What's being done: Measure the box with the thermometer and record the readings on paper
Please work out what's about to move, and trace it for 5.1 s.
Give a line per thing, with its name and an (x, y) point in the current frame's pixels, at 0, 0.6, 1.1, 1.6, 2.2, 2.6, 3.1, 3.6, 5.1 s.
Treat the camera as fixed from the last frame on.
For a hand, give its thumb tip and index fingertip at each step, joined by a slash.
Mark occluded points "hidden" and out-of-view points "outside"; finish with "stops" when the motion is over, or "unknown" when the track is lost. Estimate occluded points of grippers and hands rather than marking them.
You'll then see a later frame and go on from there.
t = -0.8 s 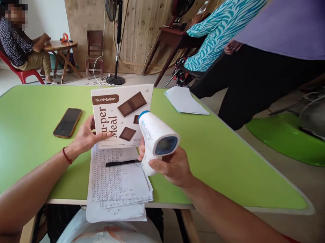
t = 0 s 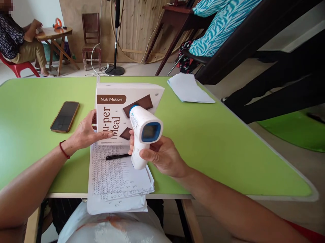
white NutriMotion Super Meal box: (125, 113) (126, 114) (127, 113) (105, 95) (109, 97) stops
white and blue infrared thermometer: (142, 135) (141, 136) (141, 136) (143, 129) (141, 130) stops
black pen: (121, 156) (121, 156) (121, 156) (121, 156) (121, 156) (127, 156) (156, 145) (153, 152) (158, 152)
left hand: (113, 136)/(105, 117) (114, 136)/(104, 117) (115, 135)/(105, 115) (99, 118)/(87, 98) (94, 111)/(79, 101) (106, 130)/(107, 128) (111, 143)/(109, 137) (113, 148)/(110, 140) (112, 148)/(109, 139)
right hand: (136, 154)/(136, 145) (135, 154)/(134, 144) (136, 156)/(132, 144) (144, 137)/(139, 124) (143, 140)/(140, 128) (142, 156)/(143, 156) (136, 150)/(138, 150) (129, 151)/(136, 155) (131, 151)/(138, 154)

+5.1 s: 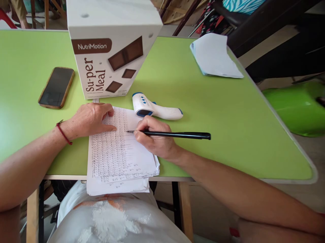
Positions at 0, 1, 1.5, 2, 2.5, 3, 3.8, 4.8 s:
white NutriMotion Super Meal box: (111, 51) (111, 51) (111, 51) (111, 51) (111, 51) (110, 52) (129, 73) (130, 73)
white and blue infrared thermometer: (153, 109) (153, 109) (153, 109) (153, 109) (153, 109) (148, 106) (139, 136) (136, 135)
black pen: (170, 134) (171, 132) (172, 131) (215, 132) (137, 139) (119, 143) stops
left hand: (111, 128)/(108, 117) (111, 128)/(108, 117) (111, 128)/(109, 117) (111, 128)/(109, 117) (103, 90)/(92, 80) (101, 86)/(85, 60) (114, 103)/(107, 84) (111, 103)/(105, 85)
right hand: (134, 131)/(142, 135) (136, 130)/(143, 134) (137, 129)/(143, 134) (152, 125)/(155, 127) (150, 134)/(154, 138) (156, 117)/(155, 111) (124, 147)/(127, 148) (124, 148)/(124, 141)

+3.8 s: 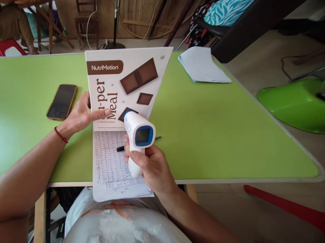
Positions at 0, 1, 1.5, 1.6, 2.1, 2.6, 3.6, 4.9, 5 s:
white NutriMotion Super Meal box: (126, 88) (127, 87) (122, 83) stops
white and blue infrared thermometer: (138, 141) (135, 140) (156, 124) (154, 125) (152, 123) stops
black pen: (123, 148) (123, 148) (123, 148) (123, 148) (135, 144) (202, 144) (160, 146) (165, 146) (166, 145)
right hand: (127, 152)/(130, 154) (126, 152)/(127, 147) (159, 132)/(153, 117) (157, 132)/(152, 118) (154, 134)/(148, 133) (157, 137)/(160, 138) (134, 141)/(140, 146) (138, 140)/(141, 146) (138, 139)/(142, 145)

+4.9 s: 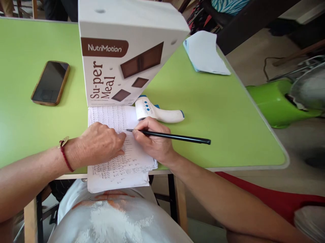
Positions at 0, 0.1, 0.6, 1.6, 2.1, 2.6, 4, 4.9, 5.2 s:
white NutriMotion Super Meal box: (126, 57) (126, 57) (126, 57) (126, 57) (126, 57) (120, 60) (120, 56) (118, 64) (119, 66)
white and blue infrared thermometer: (155, 112) (155, 112) (155, 112) (155, 112) (155, 112) (155, 112) (155, 112) (139, 130) (133, 130)
black pen: (169, 136) (170, 135) (170, 136) (171, 135) (227, 143) (170, 73) (155, 128) stops
stack of handwritten record sheets: (121, 149) (121, 149) (121, 149) (121, 149) (121, 147) (120, 147) (122, 139) stops
left hand: (119, 148)/(114, 140) (119, 149)/(114, 140) (118, 150)/(114, 139) (118, 149)/(114, 139) (123, 169)/(121, 145) (114, 185)/(127, 150) (93, 83)/(76, 46) (103, 92)/(96, 82) (103, 94)/(97, 83)
right hand: (136, 130)/(139, 136) (136, 129)/(140, 135) (136, 130)/(141, 136) (137, 129)/(142, 135) (170, 126)/(167, 126) (127, 80)/(140, 53) (156, 122)/(149, 116) (127, 141)/(126, 140) (119, 138)/(119, 140)

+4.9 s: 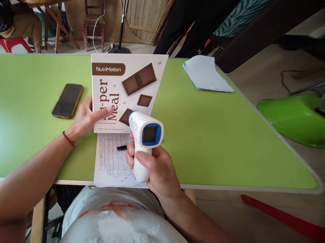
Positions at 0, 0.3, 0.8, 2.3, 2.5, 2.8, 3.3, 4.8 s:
white NutriMotion Super Meal box: (126, 92) (126, 93) (128, 92) (130, 86) (133, 84) stops
white and blue infrared thermometer: (144, 143) (138, 143) (138, 142) (158, 123) (160, 124) stops
black pen: (124, 147) (124, 147) (124, 147) (124, 147) (141, 144) (161, 128) (174, 141) (170, 140)
left hand: (113, 110)/(108, 101) (113, 111)/(108, 101) (117, 112)/(112, 102) (113, 117)/(106, 99) unknown
right hand: (133, 152)/(132, 151) (126, 149)/(126, 151) (128, 148)/(124, 151) (156, 130)/(155, 117) (158, 139)/(154, 135) (162, 137)/(164, 140) (143, 138)/(144, 136) (144, 135)/(145, 139)

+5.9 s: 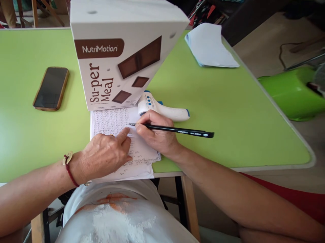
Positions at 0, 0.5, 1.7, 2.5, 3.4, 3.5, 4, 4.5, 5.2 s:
white NutriMotion Super Meal box: (123, 58) (123, 58) (123, 58) (123, 58) (126, 68) (131, 74) stops
white and blue infrared thermometer: (159, 109) (159, 109) (159, 109) (159, 109) (198, 133) (161, 147) (135, 138) stops
black pen: (172, 130) (174, 128) (176, 129) (143, 136) (164, 134) stops
left hand: (127, 154)/(121, 142) (128, 155)/(123, 142) (126, 155)/(123, 141) (113, 113)/(101, 120) (108, 104)/(91, 72) (112, 108)/(99, 80) (111, 108)/(101, 89) stops
right hand: (139, 125)/(141, 129) (140, 124)/(142, 128) (141, 124)/(143, 128) (165, 131)/(156, 132) (169, 152)/(165, 133) (147, 158)/(136, 138) (123, 148)/(122, 146) (125, 148)/(122, 146) (126, 148)/(123, 146)

